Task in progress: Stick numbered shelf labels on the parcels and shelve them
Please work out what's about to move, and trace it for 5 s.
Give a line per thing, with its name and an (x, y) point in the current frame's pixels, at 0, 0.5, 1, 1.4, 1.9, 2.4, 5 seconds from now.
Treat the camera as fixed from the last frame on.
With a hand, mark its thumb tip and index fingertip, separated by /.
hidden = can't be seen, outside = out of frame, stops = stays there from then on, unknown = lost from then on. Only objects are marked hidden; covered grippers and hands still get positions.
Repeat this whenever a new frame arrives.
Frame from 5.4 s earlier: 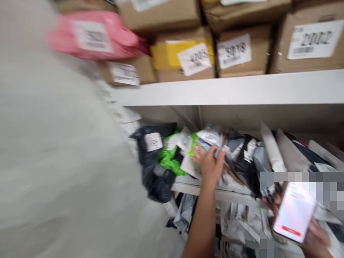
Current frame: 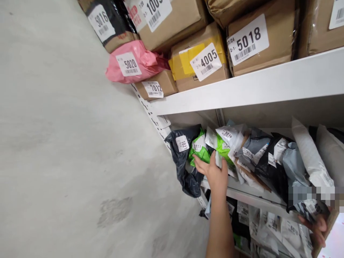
left hand: (222, 158)/(216, 152) (247, 167)/(244, 154) (291, 176)/(294, 167) outside outside outside unknown

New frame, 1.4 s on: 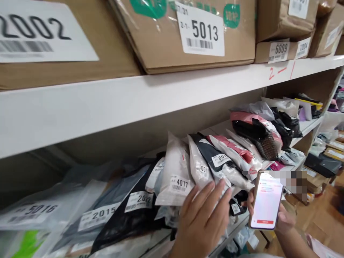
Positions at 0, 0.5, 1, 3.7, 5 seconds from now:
smartphone in a tan case: (267, 201) (266, 174) hidden (340, 168) (333, 163)
left hand: (219, 199)/(222, 191) (226, 181)/(217, 180) (221, 180)/(215, 174) (288, 115)/(280, 110) (335, 163)/(315, 149)
right hand: (281, 217)/(254, 193) (281, 187)/(255, 174) unknown

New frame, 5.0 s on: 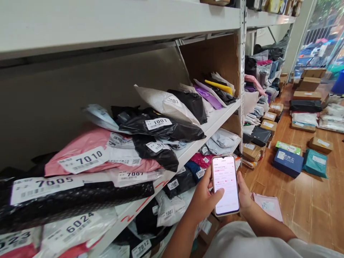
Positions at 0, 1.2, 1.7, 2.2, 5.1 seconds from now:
smartphone in a tan case: (225, 186) (223, 184) (223, 186) (227, 179) (228, 182)
left hand: (225, 188)/(217, 162) (221, 185)/(216, 162) (220, 186)/(216, 162) (215, 181)/(211, 160) (222, 184)/(219, 188)
right hand: (237, 173)/(215, 179) (230, 172)/(213, 184) (233, 174)/(212, 184) (242, 172)/(216, 168) (240, 178)/(222, 167)

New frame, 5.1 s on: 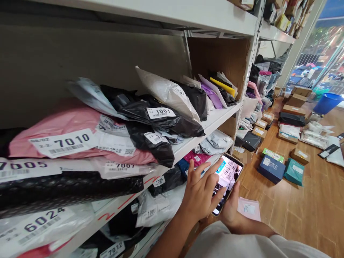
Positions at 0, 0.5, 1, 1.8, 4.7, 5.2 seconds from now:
smartphone in a tan case: (225, 183) (223, 184) (212, 187) (157, 234) hidden hidden
left hand: (222, 185)/(218, 188) (221, 186)/(218, 186) (205, 190)/(205, 191) outside unknown
right hand: (237, 180)/(218, 167) (236, 179)/(214, 174) (226, 175)/(205, 175) (174, 206)/(134, 237) unknown

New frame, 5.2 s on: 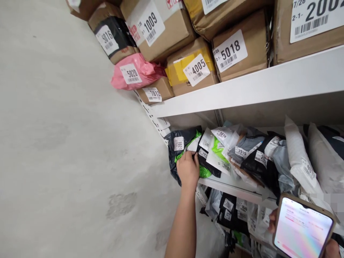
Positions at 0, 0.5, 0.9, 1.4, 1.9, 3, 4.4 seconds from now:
smartphone in a tan case: (266, 208) (241, 192) (223, 181) (230, 178) (232, 178) (237, 188) (244, 175)
left hand: (195, 153)/(196, 155) (204, 158)/(206, 158) (207, 162)/(204, 150) (203, 143)/(206, 144) (204, 155)/(208, 152) (211, 154)/(215, 156) (215, 146)/(219, 147)

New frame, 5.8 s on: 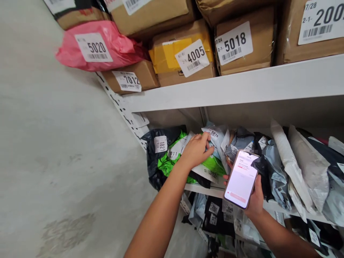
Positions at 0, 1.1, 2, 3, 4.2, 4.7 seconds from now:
smartphone in a tan case: (242, 178) (246, 180) (254, 177) (256, 181) (295, 222) hidden
left hand: (211, 148)/(214, 142) (221, 150)/(223, 153) (227, 161)/(226, 152) (231, 165)/(230, 145) (245, 167)/(247, 172) (270, 174)/(286, 171)
right hand: (258, 172)/(235, 164) (262, 172)/(239, 166) (268, 171)/(249, 160) (274, 174)/(247, 166) (309, 234)/(290, 206) unknown

